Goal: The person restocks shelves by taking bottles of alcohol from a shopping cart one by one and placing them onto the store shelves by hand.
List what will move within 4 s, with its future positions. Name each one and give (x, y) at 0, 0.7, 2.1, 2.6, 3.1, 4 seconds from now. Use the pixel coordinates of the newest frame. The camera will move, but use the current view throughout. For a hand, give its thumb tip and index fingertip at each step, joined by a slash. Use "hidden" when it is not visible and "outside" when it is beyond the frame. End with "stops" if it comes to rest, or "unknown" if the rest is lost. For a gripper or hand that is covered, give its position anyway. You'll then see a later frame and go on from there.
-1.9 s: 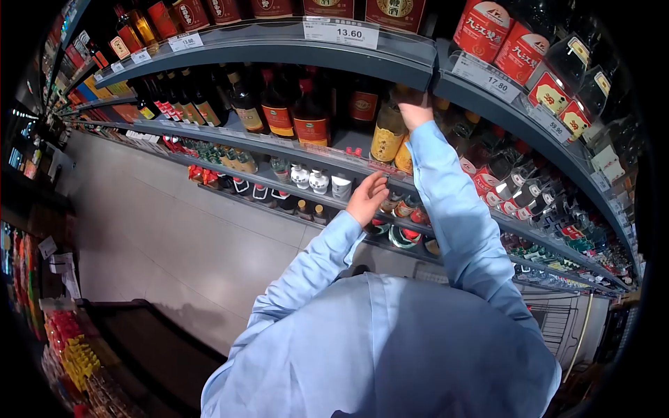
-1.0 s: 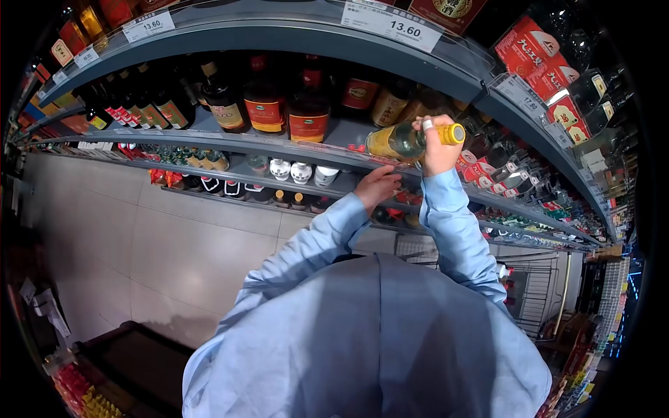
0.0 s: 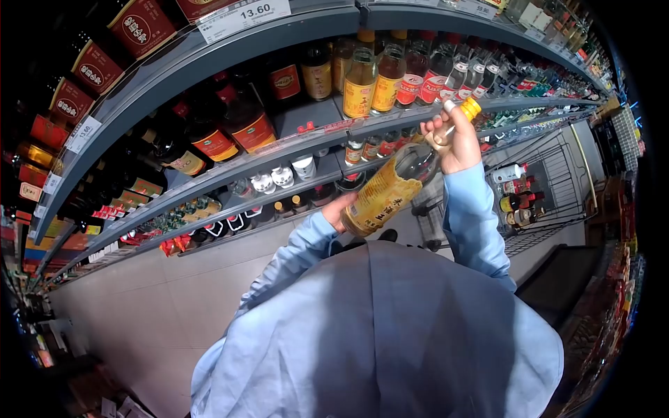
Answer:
yellow-label rice wine bottle with yellow cap: (399, 180) (446, 178) (493, 206) (472, 226) (464, 232) (482, 209)
left hand: (352, 192)/(376, 192) (413, 199)/(440, 204) (493, 220)/(490, 213) (470, 253)/(464, 233) (460, 263)/(452, 236) (464, 207)/(470, 210)
right hand: (448, 102)/(447, 115) (471, 107)/(465, 111) (509, 163)/(505, 167) (491, 176)/(487, 179) (484, 173)/(481, 181) (500, 148)/(499, 156)

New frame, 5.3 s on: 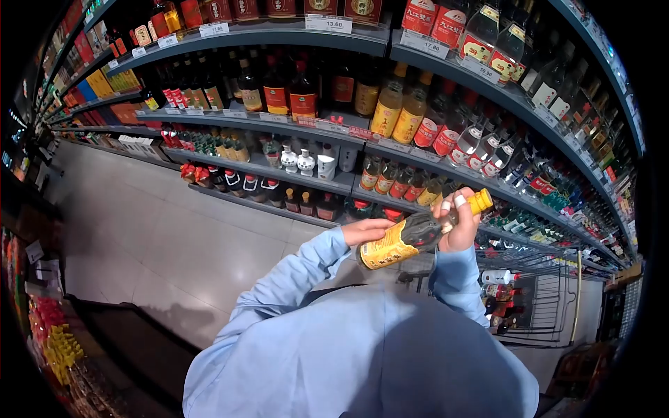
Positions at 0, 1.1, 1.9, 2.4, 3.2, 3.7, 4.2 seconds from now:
yellow-label rice wine bottle with yellow cap: (410, 235) (431, 140) (410, 143) (407, 151) (396, 166) (399, 192) (460, 252)
left hand: (386, 234)/(397, 226) (375, 70)/(367, 63) (375, 84)/(367, 73) (369, 109)/(360, 94) (368, 125)/(372, 116) (381, 166)/(396, 195) (462, 248)/(458, 255)
right hand: (459, 195)/(458, 196) (448, 121)/(450, 125) (435, 122)/(436, 125) (431, 129)/(433, 132) (444, 134)/(444, 136) (448, 159)/(445, 166) (499, 229)/(496, 235)

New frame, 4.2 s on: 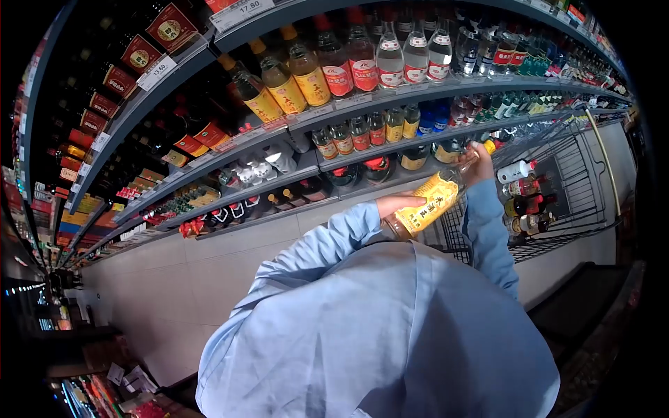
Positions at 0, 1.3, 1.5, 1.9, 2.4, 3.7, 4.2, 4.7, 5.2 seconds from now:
yellow-label rice wine bottle with yellow cap: (435, 196) (466, 216) (466, 215) (451, 198) (454, 174) (433, 122) (427, 121) (428, 117) (419, 117)
left hand: (427, 200)/(432, 202) (467, 225)/(467, 218) (462, 225)/(465, 214) (437, 218)/(439, 191) (429, 182)/(437, 157) (419, 110)/(419, 106) (417, 102)/(417, 99) (412, 114)/(410, 108) (412, 146)/(413, 138)
right hand: (475, 141)/(474, 150) (495, 163)/(493, 168) (502, 163)/(502, 173) (476, 175)/(472, 174) (467, 176)/(469, 173) (438, 123)/(442, 123) (431, 118)/(433, 118) (426, 109)/(428, 110) (419, 107)/(421, 107)

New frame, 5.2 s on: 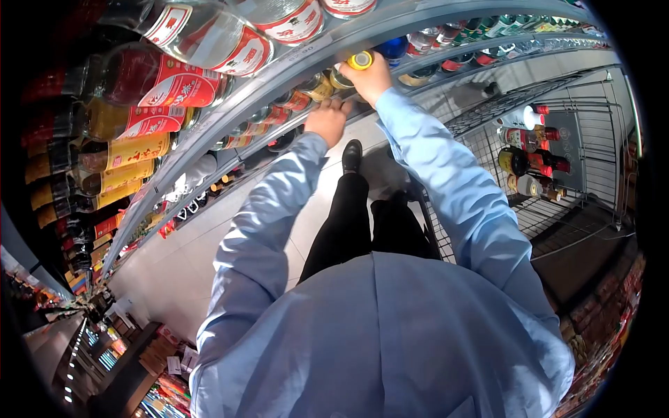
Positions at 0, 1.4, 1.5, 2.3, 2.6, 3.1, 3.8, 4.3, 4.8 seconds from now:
wire shopping cart with yellow handle: (523, 167) (523, 167) (523, 167) (523, 167) (523, 167) (523, 167) (512, 183) (506, 203) (481, 202)
left hand: (345, 118)/(346, 103) (321, 85)/(312, 86) (318, 85)/(311, 87) (351, 202)/(359, 194) (407, 255)/(414, 244) (342, 294)/(352, 285) (297, 293)/(304, 286) (357, 285)/(359, 263) (367, 278)/(356, 253)
right hand: (338, 64)/(344, 59) (331, 66)/(336, 49) (330, 66)/(335, 45) (435, 209)/(431, 202) (437, 263)/(439, 245) (425, 260)/(443, 238) (411, 253)/(430, 234) (381, 285)/(397, 260) (424, 279)/(428, 265)

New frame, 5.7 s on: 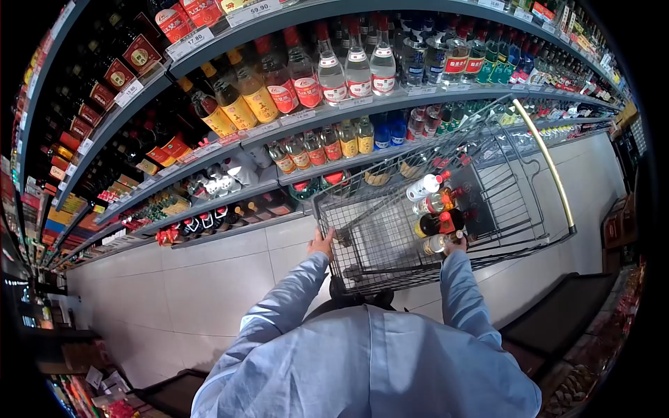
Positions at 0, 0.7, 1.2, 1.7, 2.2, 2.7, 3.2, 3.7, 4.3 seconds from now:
clear liquor bottle with gold cap and red-cream label: (441, 243) (441, 241) (456, 221) (413, 209) (343, 196) outside outside outside outside
left hand: (327, 252)/(331, 227) (390, 246)/(389, 221) (421, 256)/(419, 207) (400, 289)/(407, 218) (310, 278)/(322, 199) outside outside (327, 4)/outside (327, 17)/outside
right hand: (445, 241)/(458, 232) (438, 235)/(443, 232) (496, 176)/(496, 186) (439, 84)/(428, 99) (317, 95)/(334, 92) unknown

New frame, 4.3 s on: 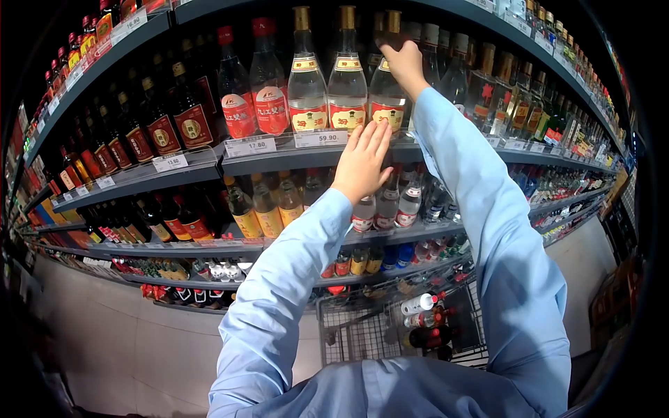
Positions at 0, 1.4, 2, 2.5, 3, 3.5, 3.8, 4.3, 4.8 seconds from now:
left hand: (392, 168)/(390, 128) (344, 354)/(338, 330) (319, 362)/(321, 357) (339, 371)/(343, 365) (351, 375)/(355, 369) (371, 382)/(374, 377) (376, 381)/(378, 377) (388, 376)/(390, 369) (398, 364)/(401, 363)
right hand: (378, 43)/(393, 45) (389, 198)/(397, 173) (380, 366)/(377, 361) (352, 375)/(347, 363) (359, 387)/(351, 369) (380, 398)/(370, 377) (386, 399)/(376, 378) (396, 387)/(385, 376) (437, 334)/(442, 329)

